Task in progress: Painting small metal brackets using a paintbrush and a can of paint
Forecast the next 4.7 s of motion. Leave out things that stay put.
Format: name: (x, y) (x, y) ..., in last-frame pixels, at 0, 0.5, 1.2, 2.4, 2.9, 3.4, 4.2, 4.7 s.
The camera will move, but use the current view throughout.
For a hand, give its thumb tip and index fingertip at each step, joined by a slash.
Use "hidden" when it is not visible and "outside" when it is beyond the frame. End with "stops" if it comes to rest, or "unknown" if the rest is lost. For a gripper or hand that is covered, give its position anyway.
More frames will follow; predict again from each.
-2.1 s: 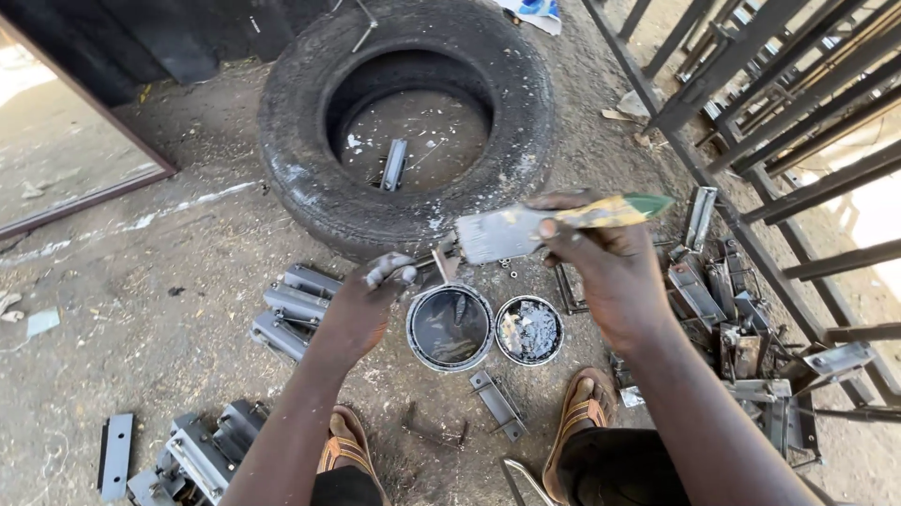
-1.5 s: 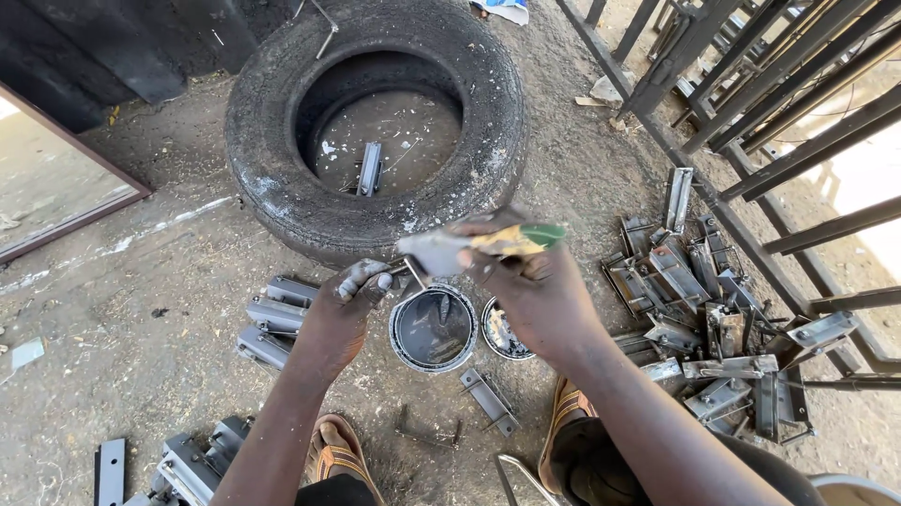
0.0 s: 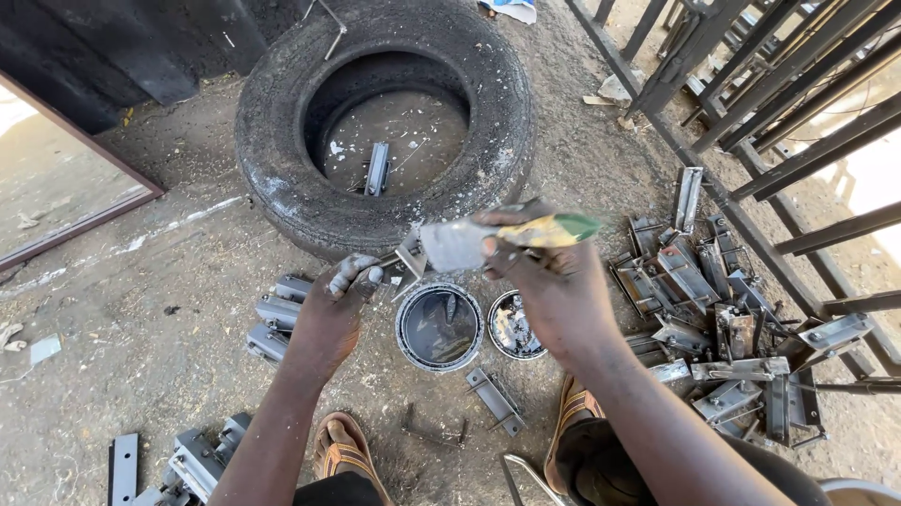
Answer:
paintbrush with yellow and green handle: (504, 238) (493, 241) (518, 213) (496, 220) (481, 247) (475, 251) (580, 205) (550, 329)
grey metal angle bracket with bolts: (410, 257) (405, 262) (399, 269) (412, 265) (390, 263) (394, 251) (393, 277) (389, 269)
left hand: (373, 276)/(383, 267) (382, 270)/(394, 257) (366, 274)/(380, 263) (374, 274)/(385, 262) (366, 275)/(373, 275) (357, 264)/(373, 271) (369, 280)/(376, 291) (364, 271)/(377, 291)
right hand: (491, 250)/(485, 222) (490, 241)/(470, 221) (523, 211)/(514, 203) (478, 229)/(471, 203) (464, 263)/(457, 233) (465, 268)/(460, 240) (556, 184)/(554, 216) (555, 323)/(559, 328)

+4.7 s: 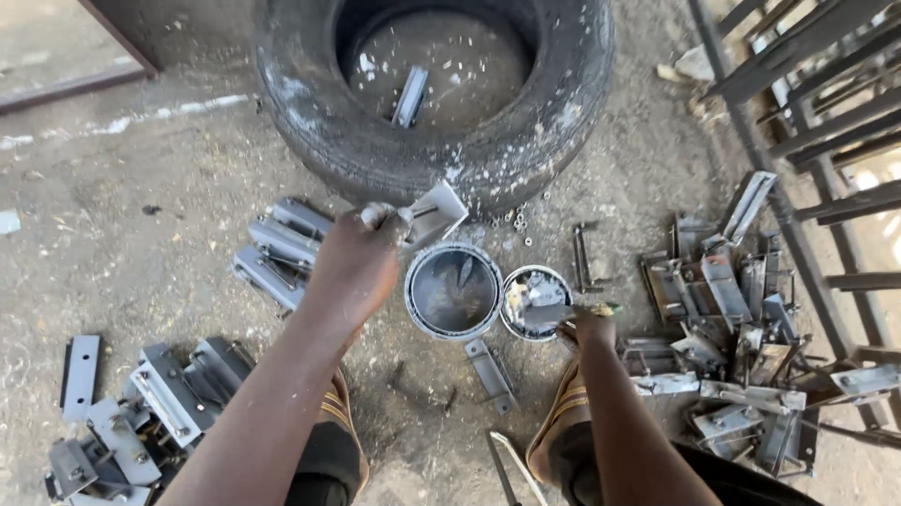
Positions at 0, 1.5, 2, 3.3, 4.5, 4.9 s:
paintbrush with yellow and green handle: (566, 312) hidden (586, 357) stops
grey metal angle bracket with bolts: (434, 216) (383, 187) (390, 194) (410, 191) (411, 192) (419, 191)
dark metal U-shaped bolt piece: (420, 394) (494, 367) (461, 247) (459, 240) stops
left hand: (405, 213)/(412, 239) (336, 167)/(350, 204) (343, 160)/(353, 190) (354, 152)/(376, 201) (360, 154)/(375, 203) (371, 157)/(387, 208)
right hand: (574, 308)/(575, 313) (488, 340)/(483, 356) (464, 254)/(441, 278) (463, 243)/(437, 263) stops

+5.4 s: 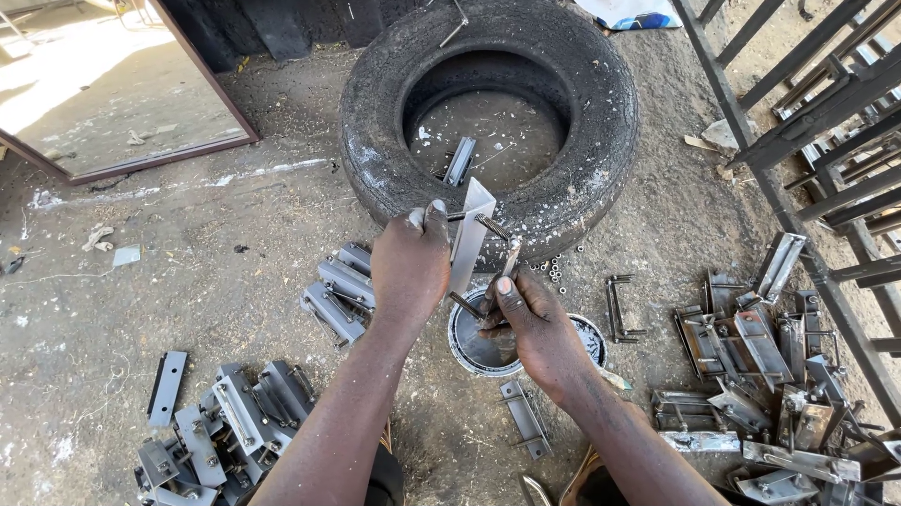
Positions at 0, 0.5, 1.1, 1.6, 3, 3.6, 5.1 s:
grey metal angle bracket with bolts: (470, 235) (478, 235) (490, 225) (481, 229) (467, 228) (481, 226) (458, 226)
dark metal U-shaped bolt piece: (504, 274) (507, 274) (518, 276) (521, 274) (530, 263) (531, 260) (502, 221)
left hand: (437, 212)/(444, 248) (437, 219)/(447, 237) (470, 234)/(468, 268) (455, 228)/(465, 249) (440, 215)/(429, 223) (438, 218)/(448, 244) (413, 236)/(432, 248)
right hand: (504, 277)/(481, 293) (505, 276)/(486, 293) (525, 268)/(494, 288) (525, 267)/(504, 286) (533, 260)/(520, 283) (533, 258)/(518, 280) (503, 289)/(523, 256)

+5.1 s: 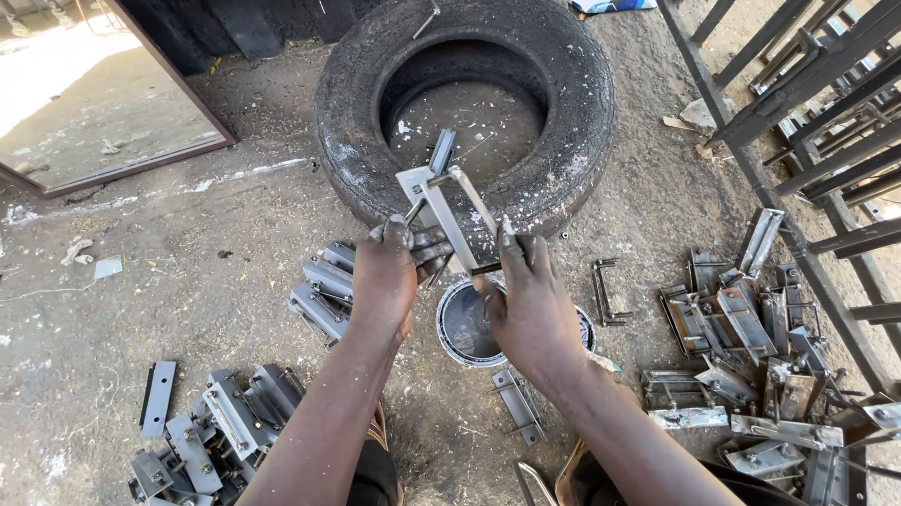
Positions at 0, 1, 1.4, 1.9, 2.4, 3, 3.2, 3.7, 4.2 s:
grey metal angle bracket with bolts: (436, 218) (448, 234) (462, 227) (501, 228) (483, 239) (505, 251) (511, 251) (492, 260) (382, 261)
dark metal U-shaped bolt piece: (479, 211) (468, 217) (499, 224) (520, 246) (502, 258) hidden hidden hidden (387, 274)
left hand: (392, 231)/(412, 242) (401, 238)/(425, 243) (430, 239)/(449, 245) (504, 265)/(506, 274) (465, 244)/(479, 265) (507, 278)/(506, 291) (500, 268)/(510, 289) (489, 268)/(494, 298) (361, 245)/(378, 275)
right hand: (483, 279)/(501, 245) (494, 297)/(505, 270) (491, 259)/(523, 205) (518, 250)/(531, 227) (521, 241)/(537, 226) (507, 259)/(514, 252) (511, 255)/(518, 251) (502, 269)/(504, 262) (491, 259)/(495, 256)

